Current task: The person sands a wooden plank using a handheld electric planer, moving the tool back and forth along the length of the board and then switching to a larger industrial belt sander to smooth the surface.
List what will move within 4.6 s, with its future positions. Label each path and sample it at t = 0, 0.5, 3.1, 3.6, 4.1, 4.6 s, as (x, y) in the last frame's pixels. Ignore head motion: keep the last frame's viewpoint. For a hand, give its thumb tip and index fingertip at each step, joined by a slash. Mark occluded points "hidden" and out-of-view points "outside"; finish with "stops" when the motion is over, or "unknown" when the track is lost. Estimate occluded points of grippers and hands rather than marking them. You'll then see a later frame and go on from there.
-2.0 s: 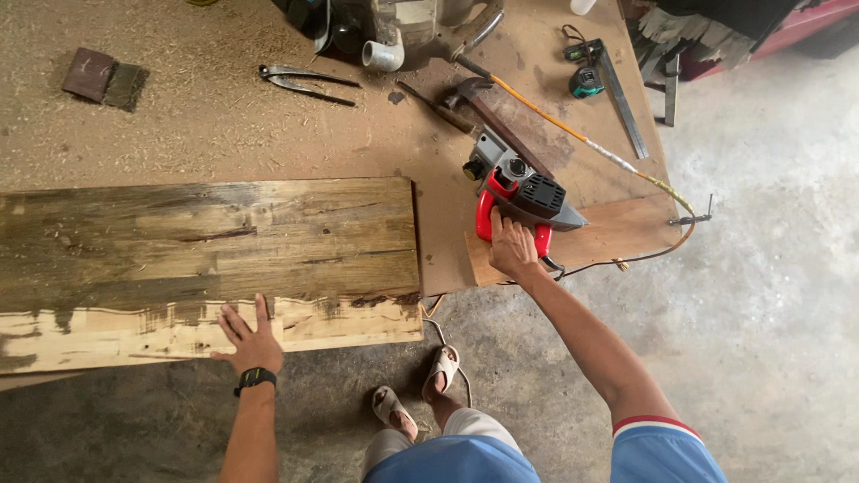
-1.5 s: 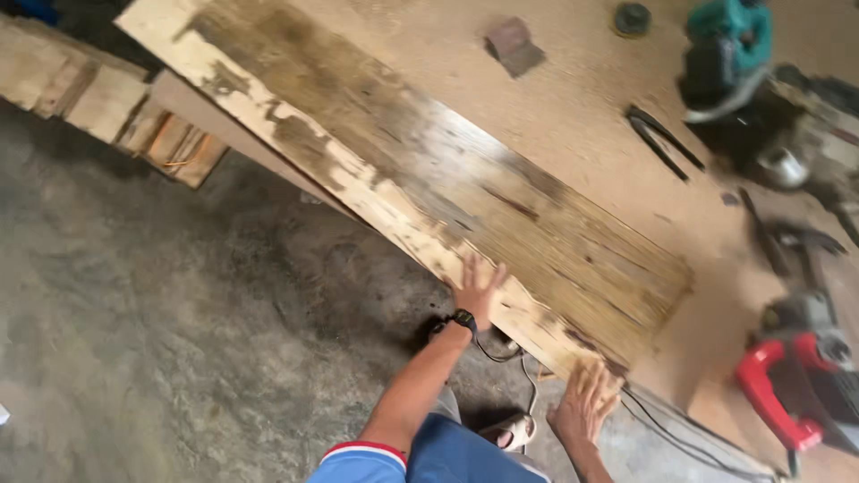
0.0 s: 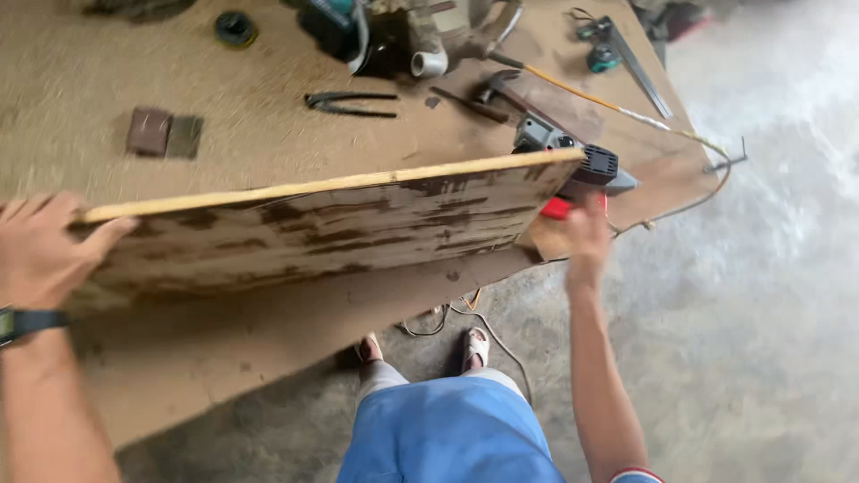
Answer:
long wooden plank: (268, 241) (214, 204) (297, 263) (292, 267) (286, 272) (286, 272)
left hand: (136, 223)/(81, 224) (88, 163)/(60, 185) unknown
right hand: (565, 212)/(580, 189) (482, 211)/(522, 209) (497, 275)/(490, 289) (570, 291)/(583, 295) (681, 193)/(718, 200) (618, 125)/(617, 106)

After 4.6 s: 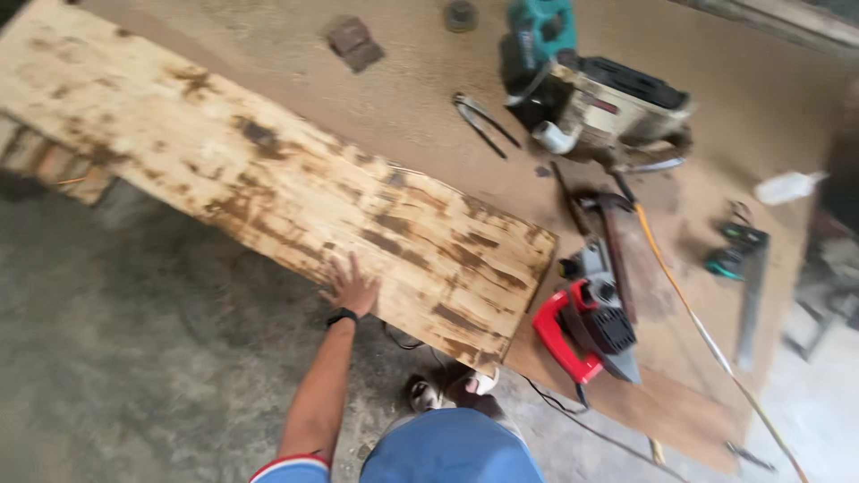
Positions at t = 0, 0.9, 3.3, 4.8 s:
red and grey electric planer: (588, 319) (588, 319) (678, 252) (691, 275)
large grey belt sander with orange cord: (611, 114) (611, 114) outside outside
left hand: (380, 275)/(353, 252) (447, 286)/(414, 265) (641, 264)/(632, 267) outside/(590, 482)
right hand: (685, 351)/(700, 336) (682, 180)/(688, 149) outside unknown

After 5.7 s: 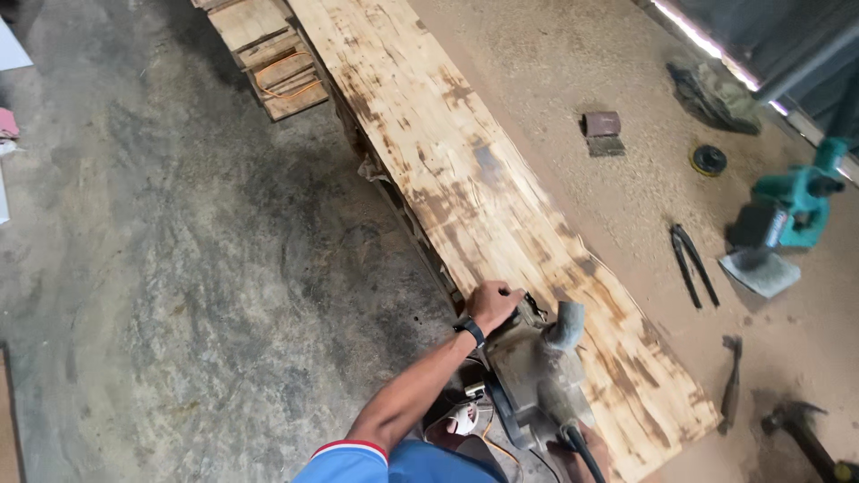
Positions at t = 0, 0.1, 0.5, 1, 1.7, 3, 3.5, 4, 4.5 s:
large grey belt sander with orange cord: (540, 378) (532, 366) (455, 259) (372, 133) (325, 26) outside outside outside outside
left hand: (520, 290)/(502, 303) (517, 281)/(494, 291) (446, 191)/(422, 196) (375, 78)/(352, 80) outside outside outside unknown
right hand: (547, 442)/(560, 437) (547, 433)/(556, 427) (466, 324)/(476, 316) (375, 182)/(387, 179) (331, 61)/(341, 53) (313, 27)/(321, 27) outside outside outside

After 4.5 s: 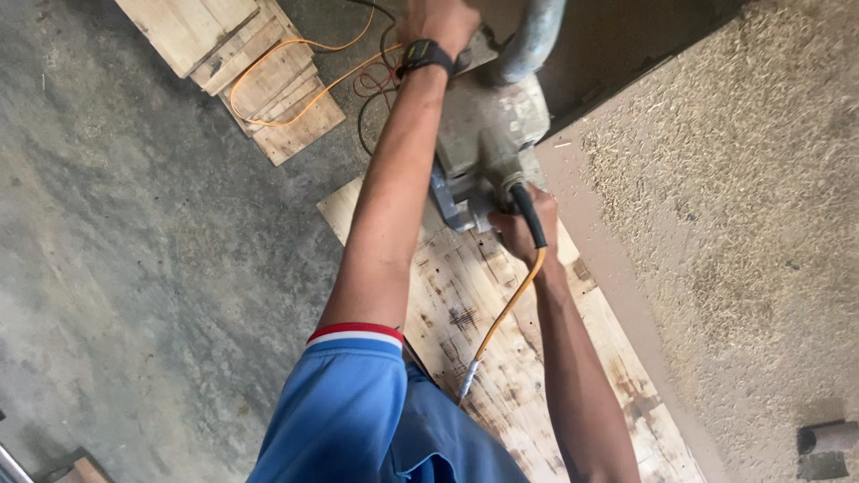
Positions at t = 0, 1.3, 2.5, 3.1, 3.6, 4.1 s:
large grey belt sander with orange cord: (486, 127) (342, 202) (510, 144) (435, 173) (365, 202) (338, 223)
left hand: (459, 5)/(451, 5) (288, 118)/(273, 127) (457, 46)/(449, 45) (407, 69)/(393, 69) (314, 111)/(308, 117) (272, 140)/(250, 143)
right hand: (493, 217)/(503, 207) (382, 266)/(381, 266) (514, 234)/(524, 225) (458, 264)/(466, 249) (396, 269)/(397, 268) (377, 286)/(372, 274)

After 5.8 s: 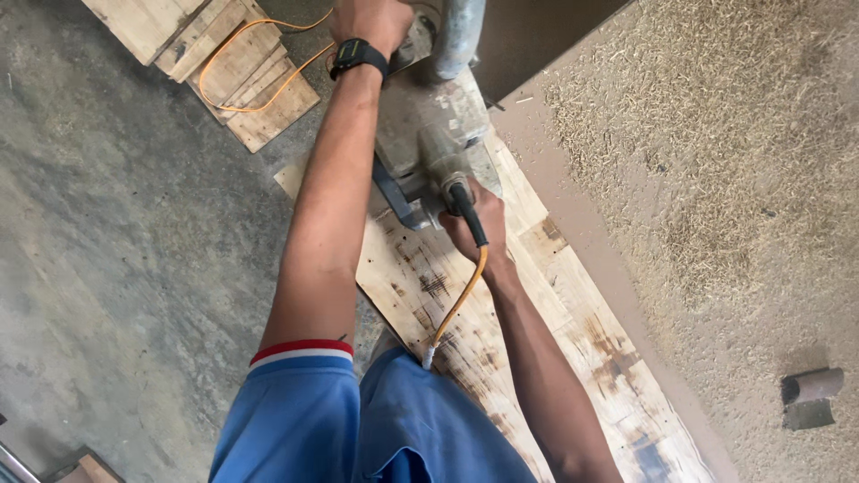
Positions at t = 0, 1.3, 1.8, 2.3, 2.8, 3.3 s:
large grey belt sander with orange cord: (429, 127) (320, 207) (388, 290) (417, 333) (363, 246) (353, 248)
left hand: (396, 2)/(382, 6) (255, 123)/(255, 128) (326, 206)/(323, 202) (363, 259)/(365, 267) (297, 160)/(295, 159) (287, 167)/(283, 169)
right hand: (448, 217)/(453, 204) (347, 279)/(359, 272) (414, 359)/(419, 334) (447, 401)/(448, 378) (384, 310)/(389, 279) (388, 322)/(396, 311)

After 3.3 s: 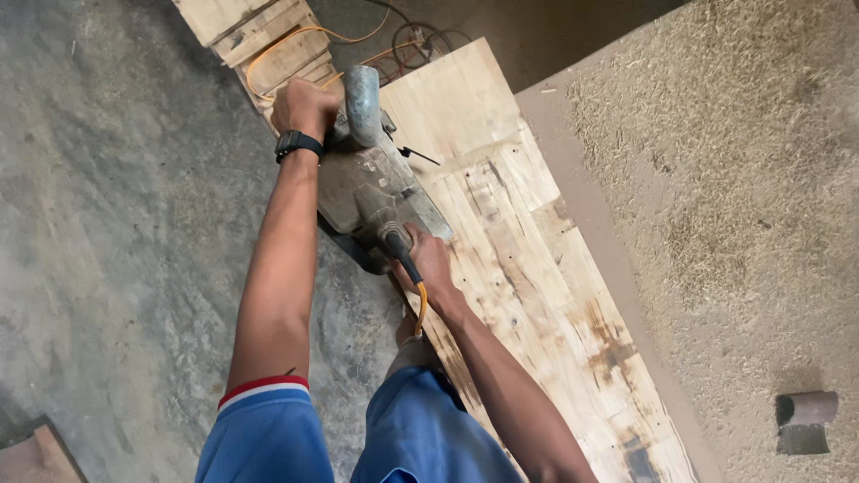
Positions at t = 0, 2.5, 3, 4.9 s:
large grey belt sander with orange cord: (372, 185) (513, 157) (464, 176) (472, 117)
right hand: (394, 255)/(403, 249) (516, 236)/(526, 230) (475, 254)/(482, 241) (478, 203)/(486, 191)

